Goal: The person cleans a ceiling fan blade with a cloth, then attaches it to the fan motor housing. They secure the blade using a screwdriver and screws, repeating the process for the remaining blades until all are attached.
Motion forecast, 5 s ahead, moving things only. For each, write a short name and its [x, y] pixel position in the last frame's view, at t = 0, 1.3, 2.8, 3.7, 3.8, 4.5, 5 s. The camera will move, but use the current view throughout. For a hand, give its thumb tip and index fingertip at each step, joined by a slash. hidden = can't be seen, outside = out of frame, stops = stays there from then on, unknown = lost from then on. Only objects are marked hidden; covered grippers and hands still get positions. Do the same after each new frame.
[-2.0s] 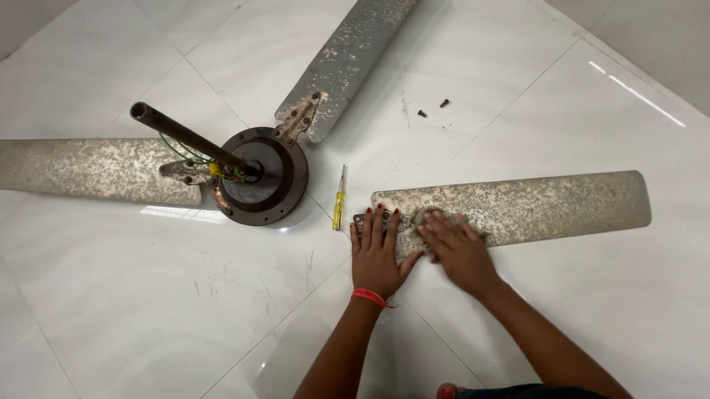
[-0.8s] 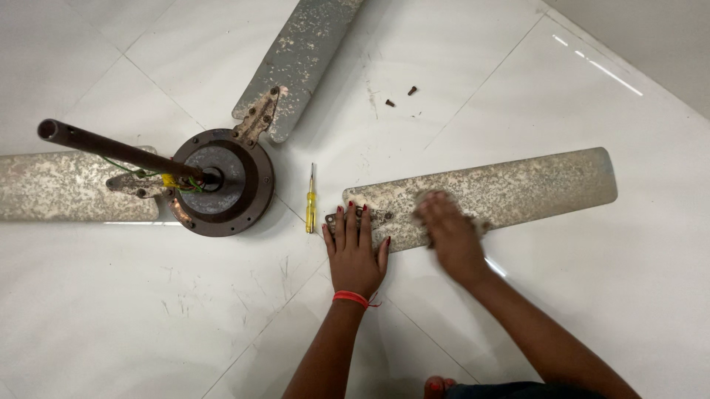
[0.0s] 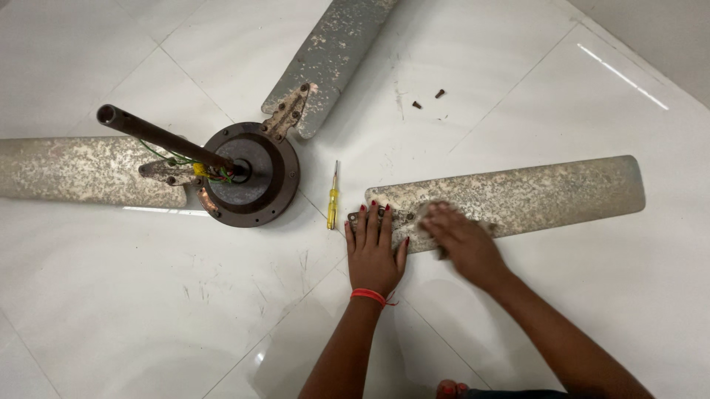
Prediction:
speckled fan blade with green logo: [505, 203] [507, 214] [461, 224] [463, 222] [465, 227] [464, 223] [465, 233]
brown and white patterned cloth: [453, 227] [473, 224] [383, 254] [431, 222] [378, 243] [395, 243] [449, 246]
left hand: [405, 239]/[387, 209] [376, 229]/[348, 207] [332, 239]/[343, 238] [333, 234]/[344, 237] [335, 236]/[345, 239] [329, 237]/[341, 235] [326, 235]/[337, 237]
right hand: [452, 235]/[433, 218] [473, 229]/[452, 212] [376, 257]/[363, 234] [429, 204]/[419, 198] [372, 233]/[364, 211] [380, 249]/[374, 224] [423, 281]/[421, 232]

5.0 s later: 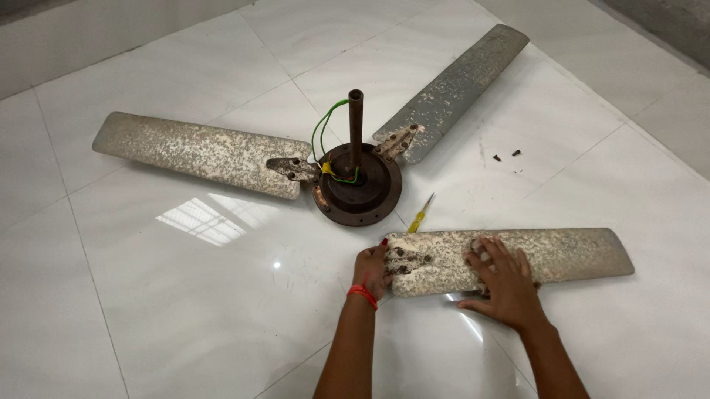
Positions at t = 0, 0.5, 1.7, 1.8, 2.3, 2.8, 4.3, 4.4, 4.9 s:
speckled fan blade with green logo: [508, 258] [528, 261] [486, 249] [490, 248] [490, 254] [490, 254] [488, 247] [485, 251] [487, 244]
brown and white patterned cloth: [494, 266] [531, 245] [402, 243] [413, 242] [455, 240] [586, 249] [581, 226] [505, 228] [529, 215]
left hand: [384, 241]/[389, 247] [406, 261]/[410, 250] [361, 242]/[370, 250] [361, 242]/[371, 251] [361, 242]/[371, 255] [360, 246]/[370, 256] [362, 236]/[368, 250] stops
right hand: [466, 295]/[471, 251] [506, 255]/[508, 236] [381, 275]/[388, 241] [390, 270]/[392, 239] [420, 266]/[440, 236] [550, 231]/[579, 218] [550, 224]/[580, 207] [483, 232]/[498, 213] [507, 226]/[524, 203]

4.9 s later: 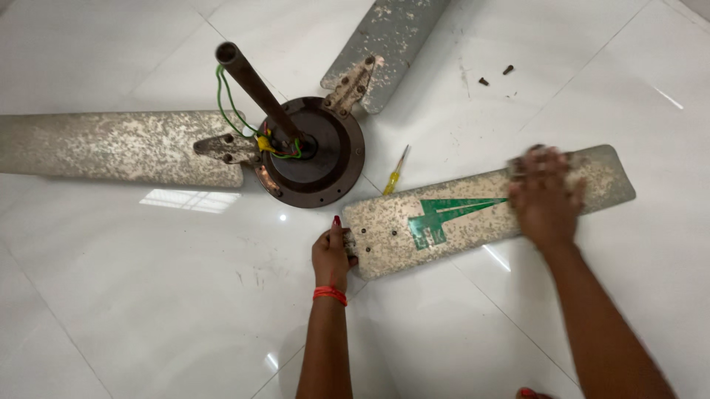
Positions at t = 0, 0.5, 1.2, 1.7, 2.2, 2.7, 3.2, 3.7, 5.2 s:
speckled fan blade with green logo: [488, 208] [492, 216] [504, 217] [554, 270] [513, 289] [484, 286] [464, 246] [471, 262] [511, 283]
brown and white patterned cloth: [540, 170] [408, 210] [606, 191] [485, 249] [416, 188] [415, 213] [548, 211] [646, 258] [646, 258]
left hand: [336, 221]/[351, 231] [338, 224]/[352, 235] [344, 225]/[359, 231] [340, 224]/[373, 248] [355, 248]/[394, 223] [338, 255]/[372, 229] [291, 252]/[324, 223] [313, 247]/[338, 223] [342, 201]/[354, 207]
right hand: [514, 182]/[535, 148] [376, 233]/[398, 198] [563, 192]/[598, 160] [466, 260]/[485, 241] [412, 223]/[422, 189] [390, 251]/[407, 216] [515, 246]/[529, 221] [538, 237]/[577, 196] [435, 293]/[440, 221]

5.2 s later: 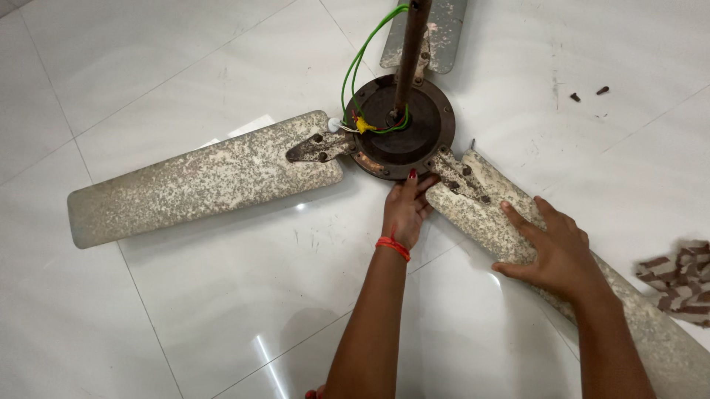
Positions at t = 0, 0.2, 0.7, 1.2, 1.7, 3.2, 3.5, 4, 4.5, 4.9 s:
speckled fan blade with green logo: [577, 272] [577, 274] [567, 265] [563, 254] [553, 238] [580, 254] [582, 257] [586, 255] [578, 253] [577, 252]
small dark screw: [575, 98] [575, 98] [575, 98] [575, 98] [580, 90] [451, 135] [445, 137] [448, 135] [444, 137] [443, 139]
left hand: [413, 172]/[418, 181] [467, 198]/[451, 211] [486, 208]/[489, 209] [485, 203]/[482, 209] [487, 200]/[486, 206] [491, 199]/[489, 199] [491, 200]/[493, 206] [495, 203]/[499, 209] [489, 204]/[495, 205] [489, 202]/[496, 204]
right hand: [492, 273]/[505, 207] [492, 272]/[506, 206] [491, 270]/[507, 202] [588, 126]/[603, 105] [587, 100]/[585, 96] [455, 139]/[455, 129] [453, 139]/[448, 128] [456, 137]/[451, 129] [452, 138]/[445, 131] [453, 140]/[445, 133]

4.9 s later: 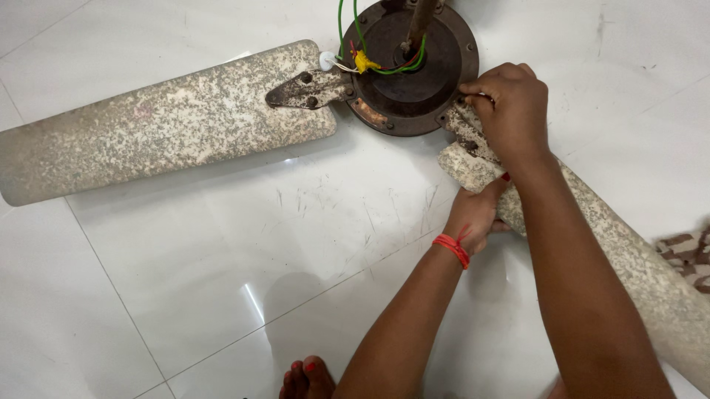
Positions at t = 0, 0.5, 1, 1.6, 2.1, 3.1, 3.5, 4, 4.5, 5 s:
right hand: [475, 97]/[466, 88] [469, 99]/[462, 94] [463, 97]/[469, 89] [465, 96]/[470, 92] [455, 116]/[475, 84] [455, 100]/[471, 93] [459, 105]/[483, 95] [457, 98]/[477, 94] [456, 95]/[471, 92] [496, 88]/[493, 82]

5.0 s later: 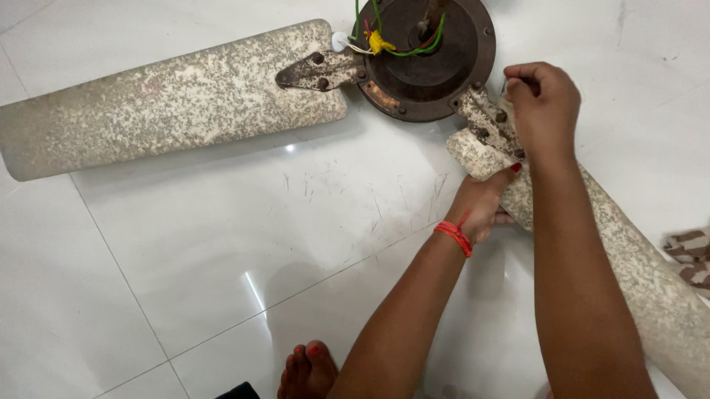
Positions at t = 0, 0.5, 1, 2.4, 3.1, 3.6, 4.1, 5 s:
small dark screw: [508, 79] [458, 98] [456, 105] [454, 99] hidden hidden [449, 102] [448, 99]
right hand: [510, 75]/[507, 69] [475, 91]/[462, 87] [463, 96]/[457, 96] [457, 103]/[461, 96] [447, 100]/[474, 100] [449, 100]/[463, 95] stops

